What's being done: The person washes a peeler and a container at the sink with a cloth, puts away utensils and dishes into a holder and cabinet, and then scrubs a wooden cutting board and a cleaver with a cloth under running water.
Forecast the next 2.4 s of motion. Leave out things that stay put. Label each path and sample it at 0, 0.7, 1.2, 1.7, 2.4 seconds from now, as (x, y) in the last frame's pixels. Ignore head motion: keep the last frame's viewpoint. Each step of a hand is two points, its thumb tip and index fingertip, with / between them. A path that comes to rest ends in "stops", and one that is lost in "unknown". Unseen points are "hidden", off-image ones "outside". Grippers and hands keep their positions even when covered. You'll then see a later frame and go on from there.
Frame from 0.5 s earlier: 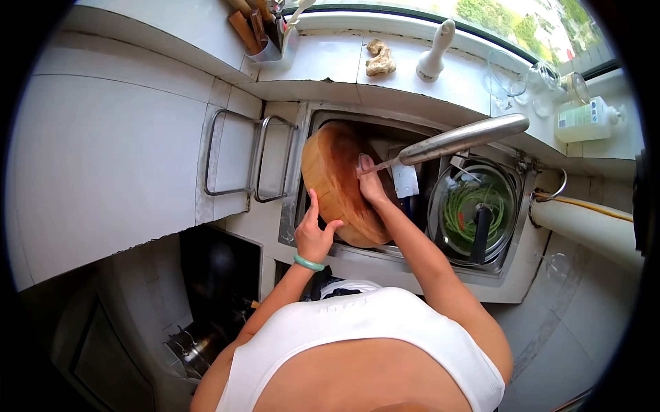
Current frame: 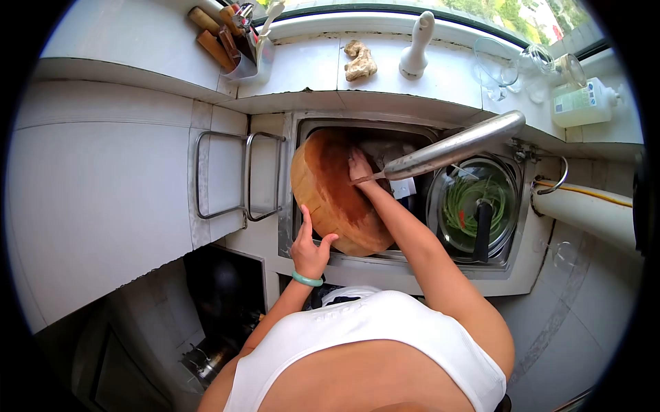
round wooden cutting board: (338, 193) (347, 196) stops
small scrubbing cloth: (355, 157) (364, 210) (391, 211) (388, 209) (381, 194)
right hand: (338, 156)/(339, 142) (376, 216)/(372, 199) (381, 214)/(383, 200) (377, 209)/(377, 197) (376, 195)/(378, 184)

